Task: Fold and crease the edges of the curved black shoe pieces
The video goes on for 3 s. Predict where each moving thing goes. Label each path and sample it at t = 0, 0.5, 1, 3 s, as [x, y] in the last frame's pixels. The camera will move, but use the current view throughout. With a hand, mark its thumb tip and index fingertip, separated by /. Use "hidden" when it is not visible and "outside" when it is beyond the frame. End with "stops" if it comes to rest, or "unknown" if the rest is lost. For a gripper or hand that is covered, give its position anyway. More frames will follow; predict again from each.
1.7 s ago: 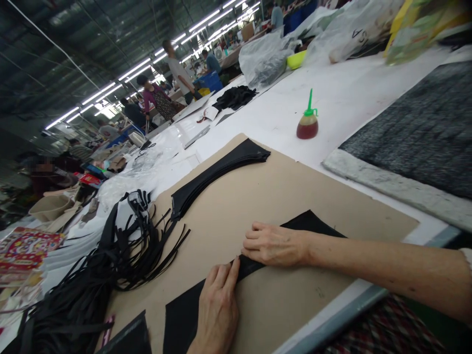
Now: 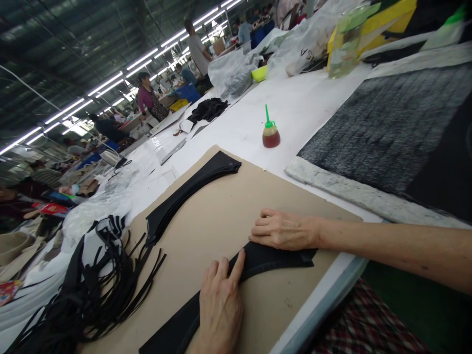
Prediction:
curved black shoe piece: [242, 265] [248, 261] [237, 270] [165, 341]
left hand: [223, 279]/[242, 250] [226, 276]/[246, 245] [228, 277]/[247, 245] outside
right hand: [260, 241]/[256, 241] [280, 232]/[261, 233] [284, 226]/[261, 223] [282, 244]/[253, 249]

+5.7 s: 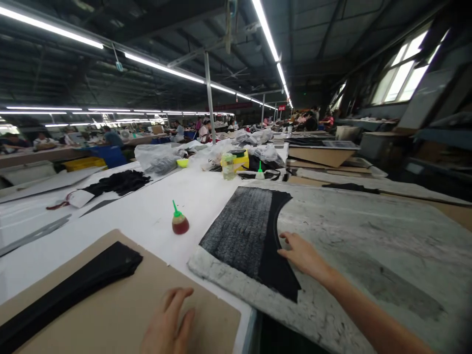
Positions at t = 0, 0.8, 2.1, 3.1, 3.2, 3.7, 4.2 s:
curved black shoe piece: [271, 234] [271, 234] [272, 234] [273, 234] [274, 234] [274, 230] [271, 221]
left hand: [186, 305]/[192, 293] [254, 297]/[258, 281] [256, 289]/[257, 265] [253, 286]/[257, 268] [253, 287]/[257, 269] [289, 311]/[294, 289] [286, 286]/[286, 276]
right hand: [282, 248]/[281, 237] [290, 268]/[283, 255] [298, 288]/[286, 262] [303, 276]/[282, 270] [300, 276]/[281, 270] [283, 258]/[278, 264] [281, 187]/[284, 193]

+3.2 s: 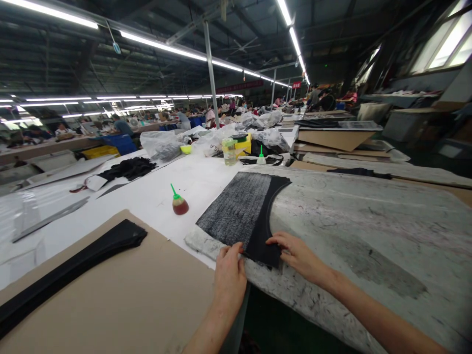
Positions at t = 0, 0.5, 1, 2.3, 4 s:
curved black shoe piece: [264, 216] [264, 213] [263, 204] [305, 152] outside
left hand: [237, 260]/[243, 245] [268, 280]/[276, 263] [268, 260]/[270, 253] [251, 223]/[254, 227] outside
right hand: [283, 252]/[266, 247] [267, 237]/[263, 242] [273, 170]/[276, 176] [292, 138]/[292, 144] outside

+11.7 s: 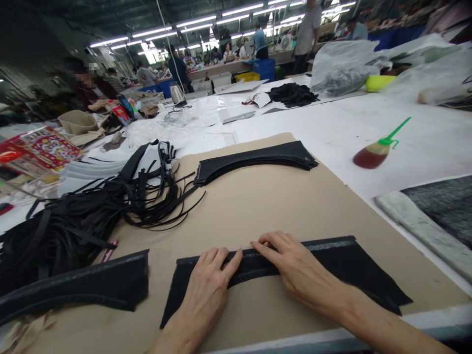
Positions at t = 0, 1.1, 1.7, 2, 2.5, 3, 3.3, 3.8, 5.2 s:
curved black shoe piece: [257, 263] [277, 261] [270, 259] [260, 262] stops
thin black strip: [254, 249] [273, 248] [261, 249] stops
left hand: [222, 269]/[242, 253] [217, 269]/[241, 253] [235, 293]/[256, 278] [255, 309]/[271, 289] [300, 314]/[318, 292] [335, 310]/[347, 291] [336, 313]/[346, 291] [334, 314]/[344, 291] [263, 317]/[270, 291]
right hand: [279, 257]/[252, 247] [378, 265]/[343, 244] [319, 285]/[290, 274] [356, 281]/[327, 269] [395, 303]/[360, 291] [386, 309]/[350, 288] [390, 308]/[353, 280] [387, 312]/[348, 285] unknown

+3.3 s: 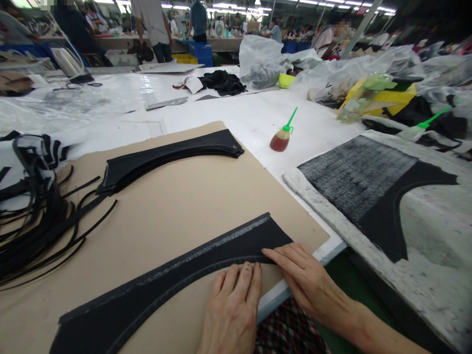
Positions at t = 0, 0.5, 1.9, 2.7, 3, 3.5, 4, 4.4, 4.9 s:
curved black shoe piece: [184, 268] [185, 267] [182, 272] [169, 280] [173, 282] [173, 280] [172, 278] stops
left hand: [251, 290]/[260, 265] [251, 292]/[259, 266] [180, 337]/[191, 299] outside/[84, 329] [66, 321]/[83, 299] [64, 325]/[78, 315] [57, 324]/[79, 309] [60, 317]/[81, 303] [61, 315]/[79, 312]

